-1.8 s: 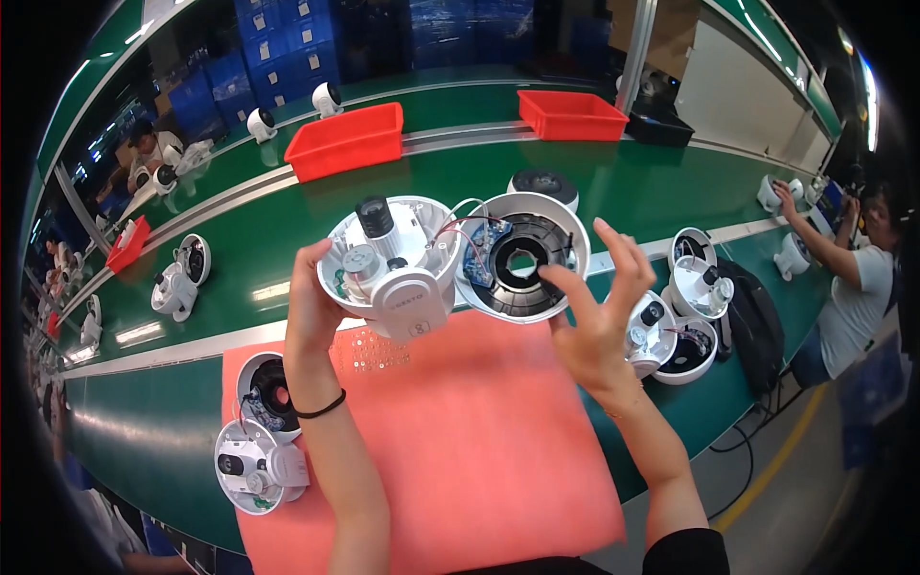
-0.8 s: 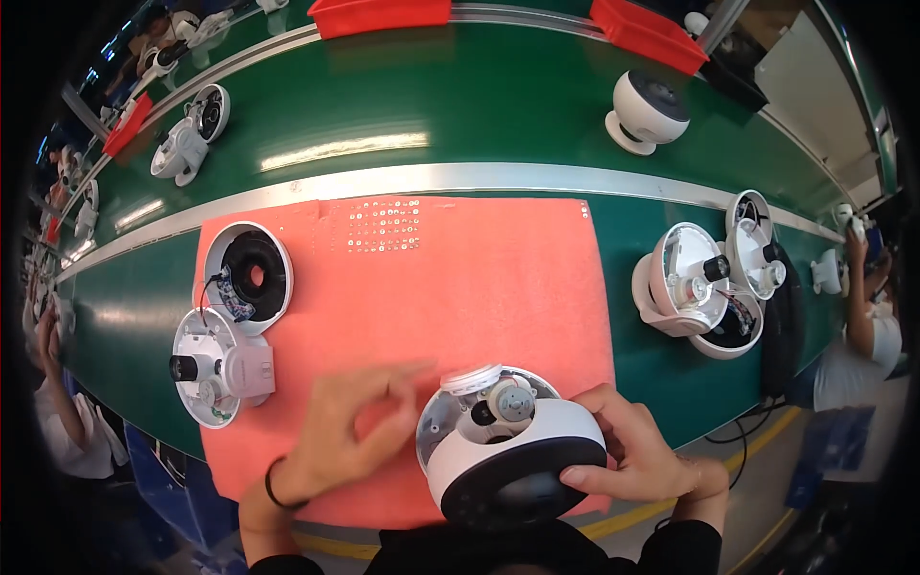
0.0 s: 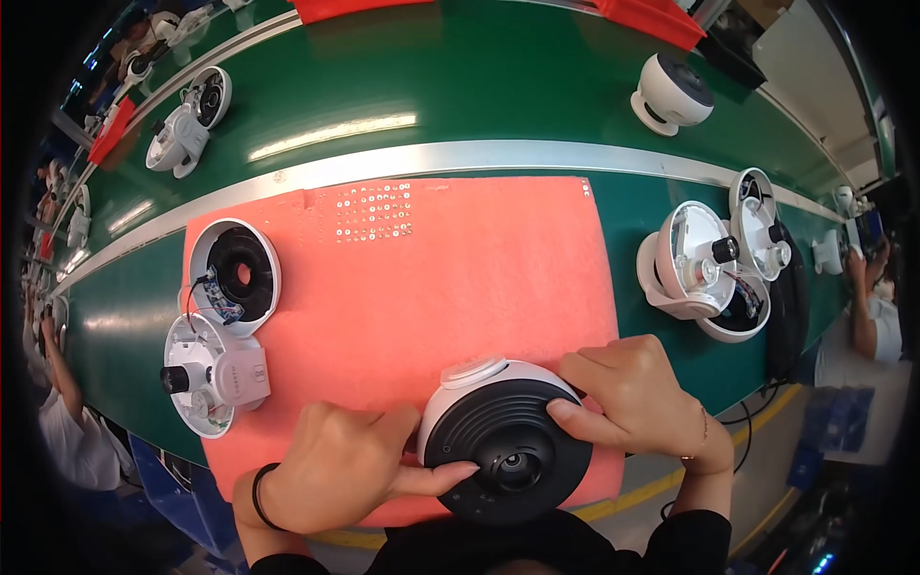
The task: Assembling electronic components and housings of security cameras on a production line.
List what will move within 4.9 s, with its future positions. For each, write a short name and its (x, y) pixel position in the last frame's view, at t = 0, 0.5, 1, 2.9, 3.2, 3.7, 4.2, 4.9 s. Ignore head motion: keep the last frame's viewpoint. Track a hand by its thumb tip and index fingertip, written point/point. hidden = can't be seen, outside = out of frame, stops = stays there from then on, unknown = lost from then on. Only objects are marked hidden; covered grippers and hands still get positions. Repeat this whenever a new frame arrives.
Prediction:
white dome security camera with black face: (503, 440) (491, 438) (494, 439) (606, 53) stops
white dome security camera with black face: (187, 124) (187, 124) (187, 124) (278, 83) (294, 79) (422, 83) (502, 375) (472, 457)
left hand: (461, 472)/(389, 444) (473, 472)/(395, 442) (472, 472)/(394, 444) (250, 94)/(246, 118) (263, 102)/(255, 108) (308, 80)/(331, 89) (426, 185)/(443, 211) (386, 494)/(395, 429)
right hand: (556, 409)/(583, 389) (527, 500)/(527, 466) (540, 508)/(534, 502) (526, 89)/(536, 115) (467, 155)/(498, 124) (517, 193)/(479, 157) (638, 453)/(641, 461) (580, 496)/(559, 418)

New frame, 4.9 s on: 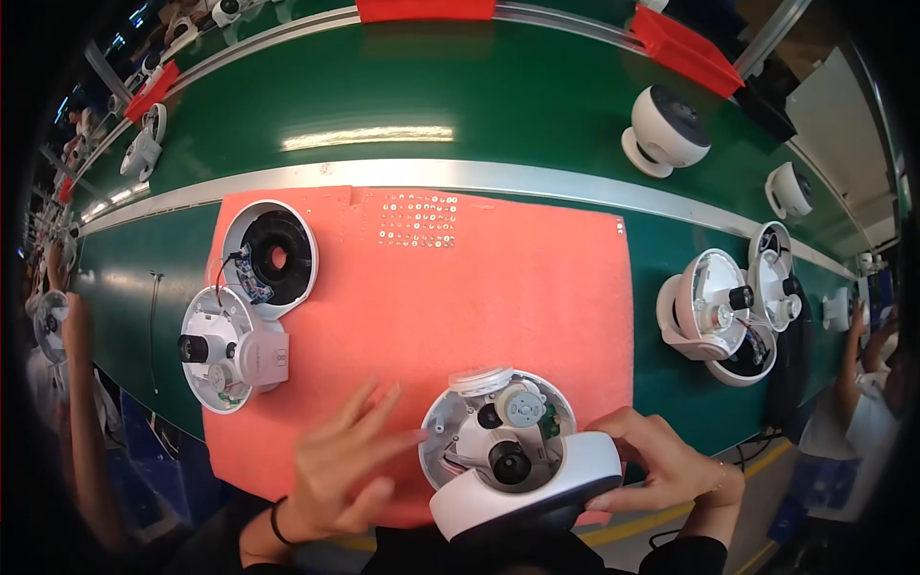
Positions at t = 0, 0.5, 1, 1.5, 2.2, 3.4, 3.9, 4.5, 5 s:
white dome security camera with black face: (515, 457) (505, 449) (508, 446) (499, 449) (504, 448) (572, 129) (512, 81) (561, 87) (561, 87)
white dome security camera with black face: (247, 312) (247, 312) (247, 312) (247, 312) (247, 312) (247, 312) (247, 312) (244, 307) (282, 309)
left hand: (408, 492)/(418, 430) (456, 519)/(436, 445) (459, 483)/(387, 454) (453, 481)/(390, 451) (458, 480)/(390, 452) (361, 146)/(420, 127) (412, 213)/(383, 168) (291, 435)/(236, 416) (245, 336)/(191, 316)
right hand: (588, 510)/(577, 435) (561, 481)/(558, 427) (551, 429)/(592, 414) (517, 515)/(513, 480) (527, 497)/(553, 475) (494, 271)/(570, 119) (539, 96)/(522, 99) (337, 240)/(298, 230) (412, 365)/(412, 360)

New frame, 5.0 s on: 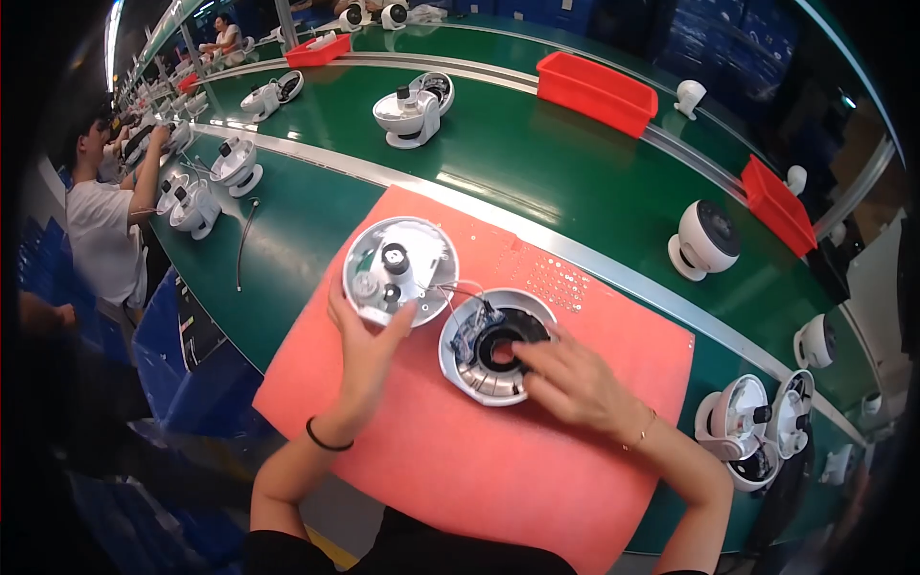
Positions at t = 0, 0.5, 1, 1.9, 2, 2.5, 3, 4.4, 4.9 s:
white dome security camera with black face: (443, 305) (511, 478) (507, 476) (497, 490) (494, 496) (520, 490) (515, 491) (510, 461) (502, 464)
left hand: (405, 310)/(346, 268) (495, 438)/(539, 400) (442, 531)/(466, 469) (436, 543)/(436, 512) (432, 545)/(430, 525) (436, 527)/(425, 523) (440, 532)/(420, 526) (464, 498)/(444, 454) (458, 494)/(417, 454)
right hand: (535, 387)/(540, 382) (588, 548)/(564, 517) (560, 520)/(549, 453) (533, 563)/(546, 507) (534, 564)/(541, 525) outside outside (544, 522)/(568, 427) (554, 444)/(568, 443)

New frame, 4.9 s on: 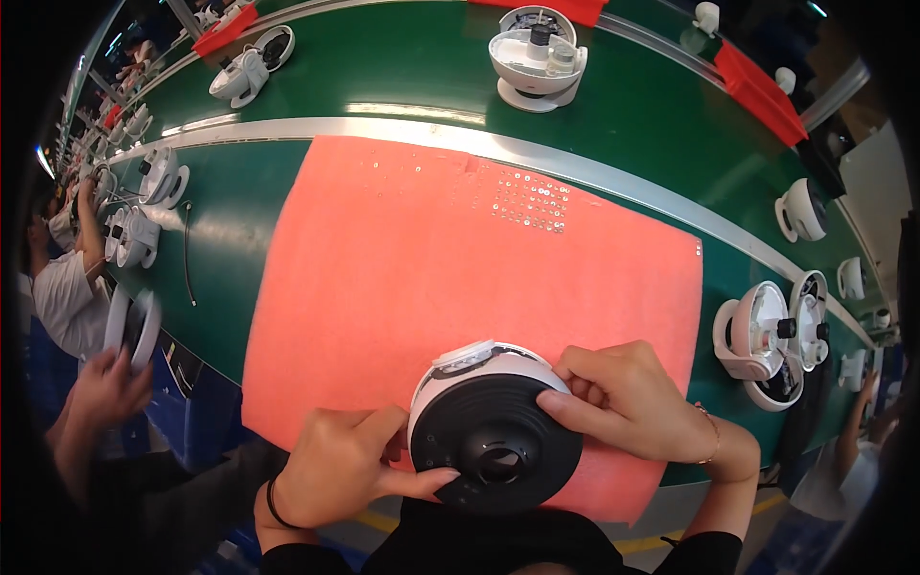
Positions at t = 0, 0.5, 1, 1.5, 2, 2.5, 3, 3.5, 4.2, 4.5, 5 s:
white dome security camera with black face: (494, 428) (485, 428) (493, 421) (537, 330) (506, 149) (544, 108) (558, 115) (553, 113) (634, 156) (747, 414) (769, 431)
white dome security camera with black face: (538, 60) (538, 60) (538, 60) (538, 60) (538, 60) (538, 60) (538, 60) (538, 60) (538, 60) (538, 60) (772, 161)
left hand: (449, 479)/(395, 444) (445, 473)/(390, 438) (449, 451)/(412, 410) (516, 415)/(491, 271) (414, 129)/(464, 103) (458, 68)/(517, 59) (470, 100)/(513, 60) (489, 94)/(550, 81) (570, 97)/(607, 101) (690, 148)/(677, 153) (727, 152)/(711, 148)
right hand: (546, 408)/(563, 400) (526, 427)/(542, 389) (525, 445)/(514, 358) (545, 387)/(588, 275) (543, 246)/(604, 120) (556, 191)/(658, 102) (605, 204)/(679, 101) (584, 216)/(677, 130) (711, 218)/(713, 178) (801, 439)/(779, 409) (788, 458)/(774, 430)

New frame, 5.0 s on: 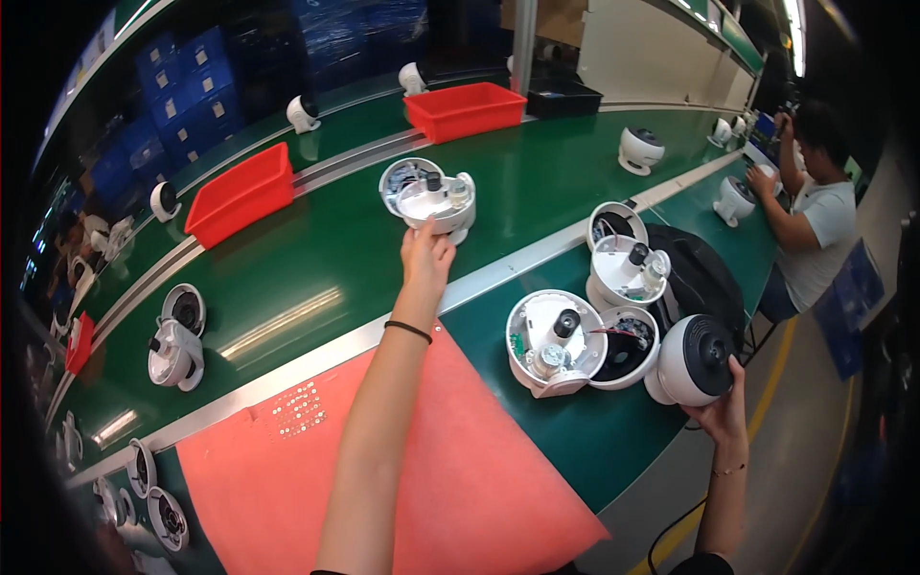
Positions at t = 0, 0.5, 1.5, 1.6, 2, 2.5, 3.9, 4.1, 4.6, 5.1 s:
white dome security camera with black face: (431, 200) (429, 215) (404, 455) (406, 508) outside (404, 573) (397, 554) (390, 557) (357, 546) (250, 418)
left hand: (428, 216)/(425, 220) (391, 237)/(398, 239) (310, 367)/(333, 381) (357, 403)/(375, 409) (476, 518)/(479, 517) outside outside outside outside/(327, 513) (195, 450)/(231, 397)
right hand: (736, 356)/(699, 352) (733, 346)/(724, 338) (515, 546)/(488, 551) outside outside/(459, 574) outside/(483, 546) outside outside/(398, 556) outside/(388, 490) (298, 489)/(284, 357)

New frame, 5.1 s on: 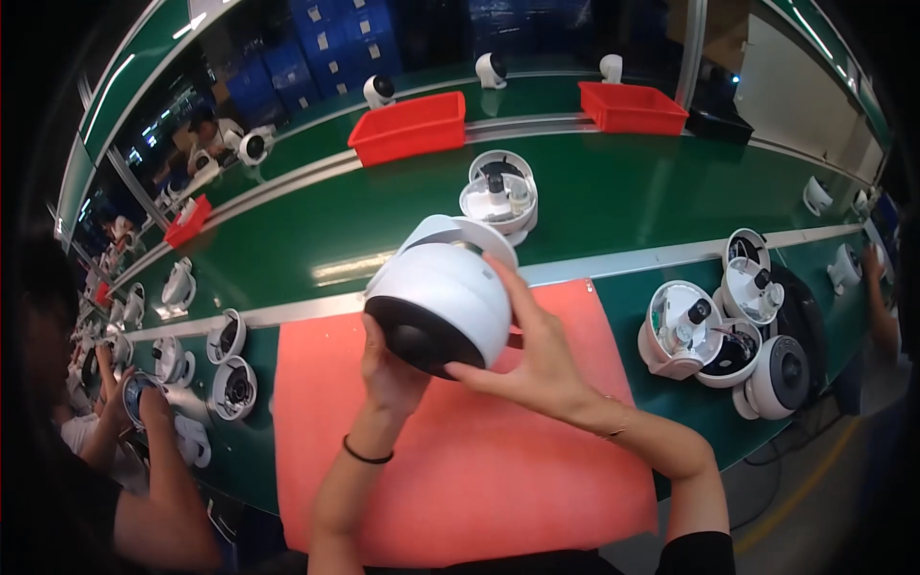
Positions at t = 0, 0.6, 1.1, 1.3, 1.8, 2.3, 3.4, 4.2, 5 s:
white dome security camera with black face: (440, 299) (396, 237) (410, 224) stops
white dome security camera with black face: (497, 197) (497, 197) (539, 224) (525, 276) (512, 331) (487, 358) (546, 439) (543, 425) (541, 430)
left hand: (360, 315)/(403, 284) (360, 219)/(383, 227) (428, 263)/(430, 264) (498, 331)/(488, 308) (459, 368)/(451, 336) (413, 360)/(417, 334) (497, 493)/(497, 449) (507, 502)/(483, 467) (510, 483)/(467, 463)
right hand: (459, 373)/(493, 257) (503, 210)/(503, 223) (548, 264)/(574, 258) (534, 349)/(565, 323) (560, 452)/(537, 435) (589, 374)/(553, 362) (634, 508)/(608, 471) (590, 440)/(598, 431) (560, 491)/(547, 449)

